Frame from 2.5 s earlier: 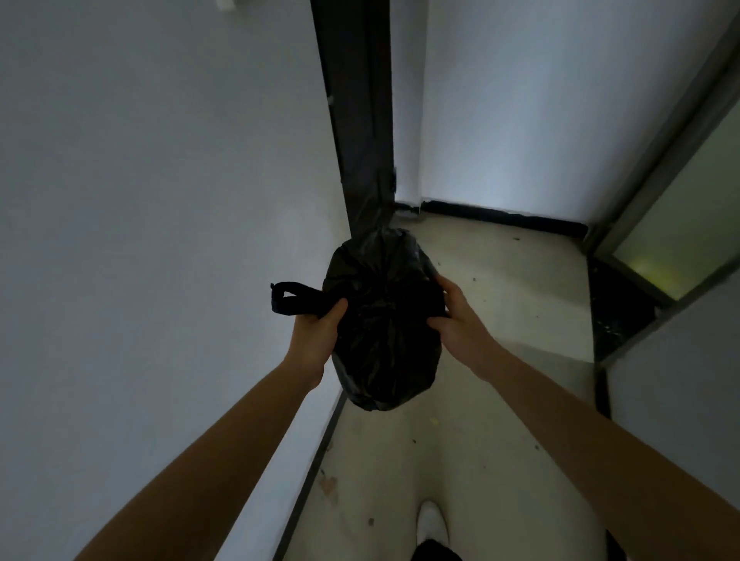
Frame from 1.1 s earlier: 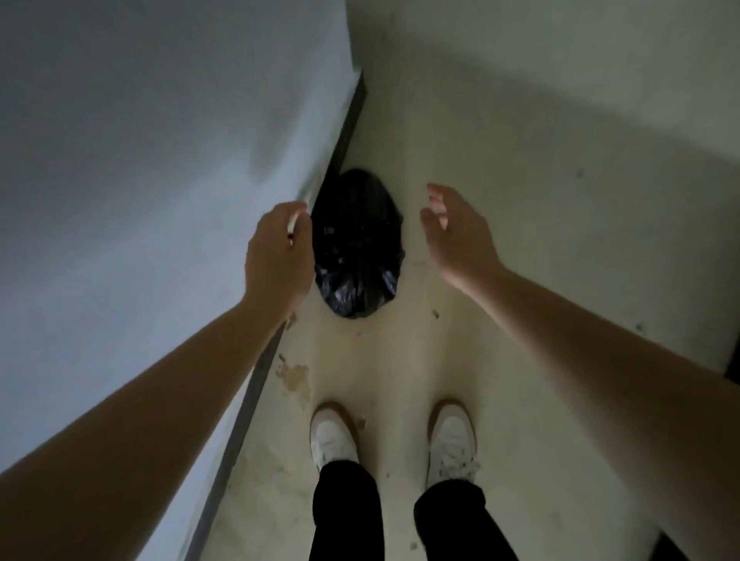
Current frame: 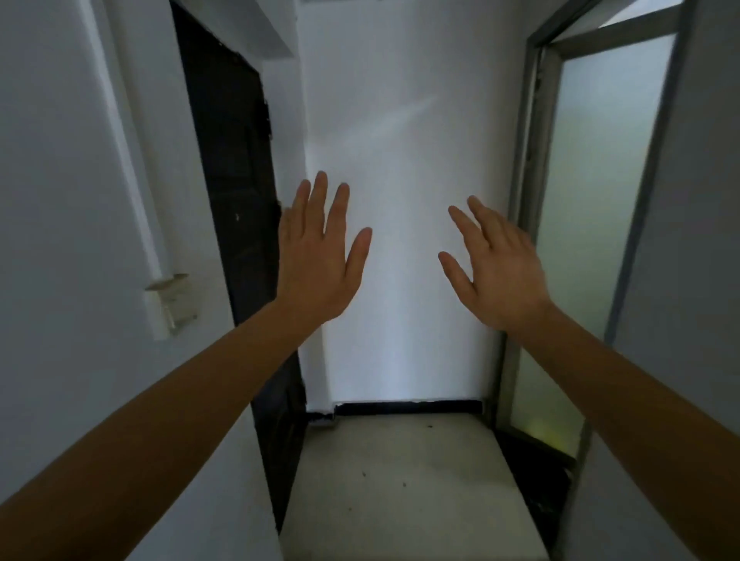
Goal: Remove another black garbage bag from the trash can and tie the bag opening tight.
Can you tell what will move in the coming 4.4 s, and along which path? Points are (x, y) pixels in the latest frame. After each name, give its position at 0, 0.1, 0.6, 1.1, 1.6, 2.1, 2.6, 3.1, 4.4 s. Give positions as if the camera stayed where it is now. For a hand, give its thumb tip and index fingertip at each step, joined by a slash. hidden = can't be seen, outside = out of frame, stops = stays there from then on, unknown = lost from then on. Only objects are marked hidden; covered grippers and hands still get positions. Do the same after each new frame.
left hand: (364, 229)/(339, 187) (402, 247)/(380, 203) unknown
right hand: (446, 254)/(459, 210) (502, 281)/(524, 229) unknown

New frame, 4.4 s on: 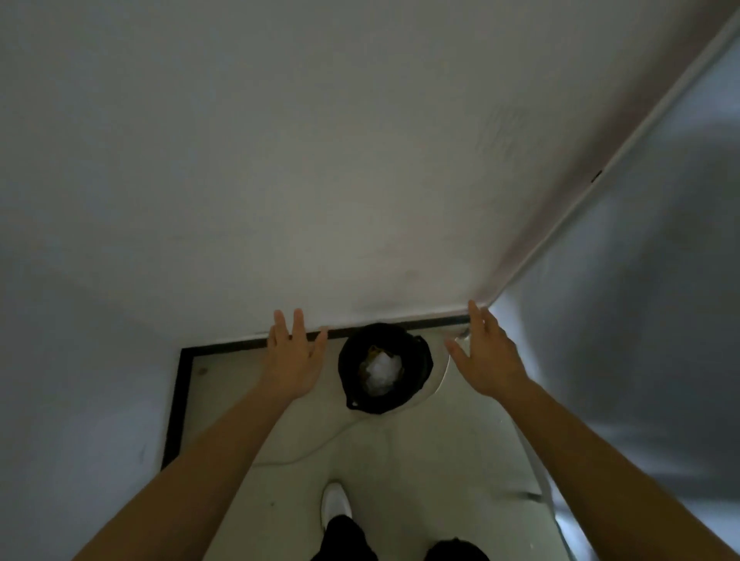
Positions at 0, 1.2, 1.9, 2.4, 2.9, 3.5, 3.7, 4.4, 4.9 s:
black garbage bag: (384, 368) (366, 360) (353, 362) (350, 358) (359, 368) (372, 361) (368, 368) (362, 372) (371, 356)
left hand: (322, 333)/(293, 308) (337, 369)/(330, 367) (325, 371)/(313, 373) (330, 364)/(332, 359) (336, 357)/(340, 347) (343, 359)/(349, 352) (344, 365)/(349, 357) (323, 324)/(322, 327) (350, 323)/(350, 324)
right hand: (447, 338)/(475, 300) (383, 380)/(396, 385) (358, 371)/(367, 380) (368, 351)/(365, 345) (382, 356)/(377, 354) (400, 359)/(402, 362) (398, 377)/(415, 384) (399, 392)/(406, 395) (406, 371)/(412, 371)

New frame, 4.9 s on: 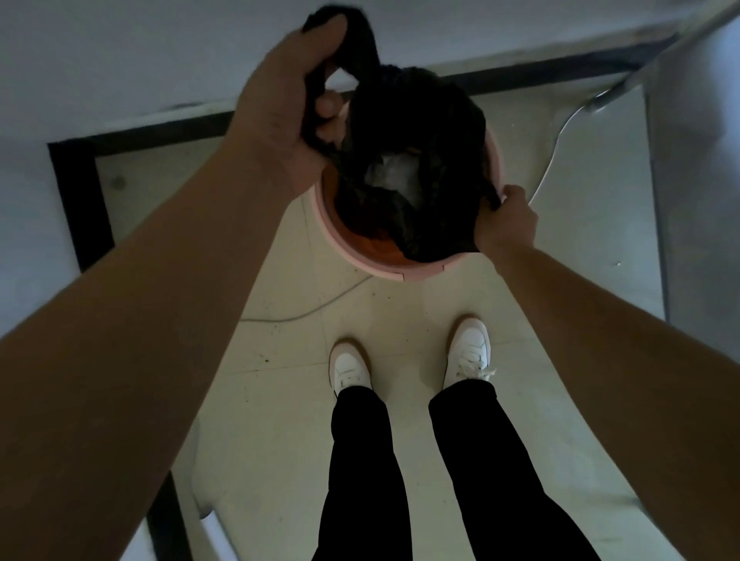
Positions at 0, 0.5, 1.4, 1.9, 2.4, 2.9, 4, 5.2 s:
black garbage bag: (407, 165) (460, 132) hidden hidden hidden outside (196, 306) (209, 317)
left hand: (337, 46)/(340, 53) (90, 12)/outside unknown
right hand: (487, 199)/(499, 198) outside unknown

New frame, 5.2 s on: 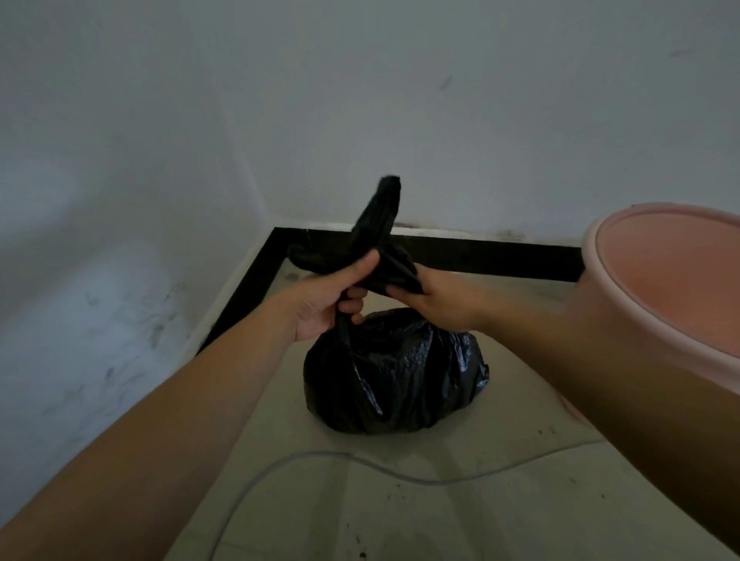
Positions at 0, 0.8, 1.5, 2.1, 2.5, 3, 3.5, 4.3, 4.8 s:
black garbage bag: (391, 364) (385, 358) (379, 354) (372, 360) (370, 358) (374, 360) (402, 333) (408, 334) (405, 345)
left hand: (384, 260)/(376, 276) (350, 228)/(355, 270) (340, 247)/(352, 246) (356, 277)/(361, 269) (335, 269)/(337, 250) (347, 256)/(368, 251) (314, 282)/(335, 303) (369, 280)/(370, 278) (360, 285)/(373, 303)
right hand: (387, 289)/(383, 276) (400, 254)/(401, 266) (426, 265)/(421, 268) (393, 292)/(384, 295) (378, 300)/(380, 320) (422, 242)/(413, 248) (508, 255)/(499, 269) (428, 272)/(421, 280) (434, 289)/(431, 304)

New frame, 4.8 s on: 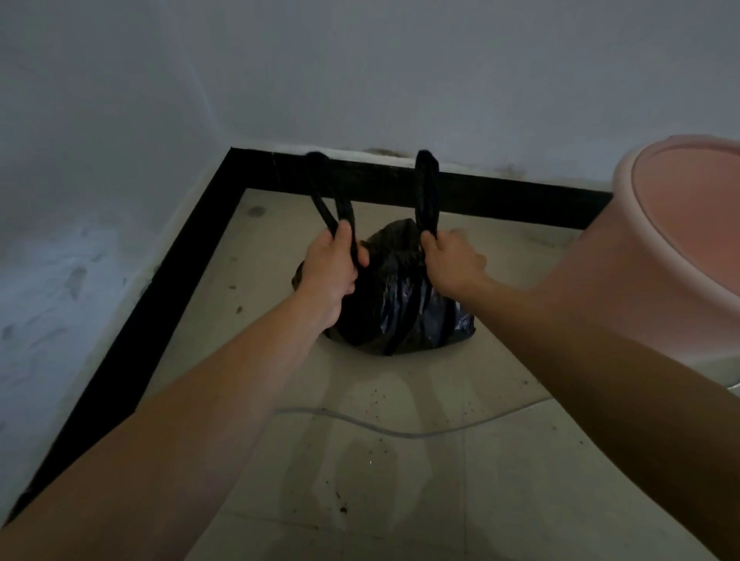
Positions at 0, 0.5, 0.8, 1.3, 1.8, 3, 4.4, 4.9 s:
black garbage bag: (393, 295) (384, 292) (380, 297) (378, 303) (395, 284) (394, 335) (396, 304) (389, 302)
left hand: (342, 223)/(359, 246) (333, 250)/(337, 267) (353, 248)/(352, 262) (359, 274)/(351, 285) (338, 181)/(354, 204) (389, 255)/(392, 251) (377, 240)/(346, 240) (378, 256)/(342, 237)
right hand: (429, 231)/(423, 249) (439, 233)/(437, 247) (417, 261)/(421, 266) (411, 285)/(421, 280) (432, 202)/(423, 209) (392, 263)/(389, 269) (449, 173)/(448, 201) (412, 249)/(423, 244)

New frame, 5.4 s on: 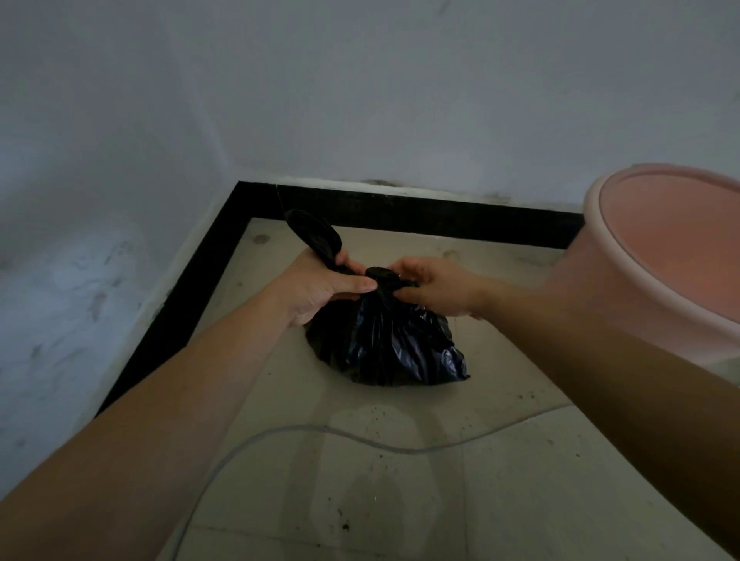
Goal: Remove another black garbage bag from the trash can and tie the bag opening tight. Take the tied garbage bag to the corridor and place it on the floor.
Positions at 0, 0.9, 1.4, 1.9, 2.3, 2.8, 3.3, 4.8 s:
black garbage bag: (384, 333) (390, 341) (385, 344) (387, 351) (390, 349) (397, 352) (387, 355) hidden
left hand: (370, 291)/(345, 269) (368, 262)/(374, 253) (361, 268)/(352, 250) (366, 256)/(363, 253) (336, 265)/(348, 264) (349, 311)/(318, 314) (340, 335)/(330, 324) unknown
right hand: (396, 291)/(383, 278) (395, 305)/(383, 284) (393, 278)/(386, 280) (391, 267)/(393, 270) (428, 288)/(418, 273) (426, 321)/(451, 306) (411, 331)/(416, 300) unknown

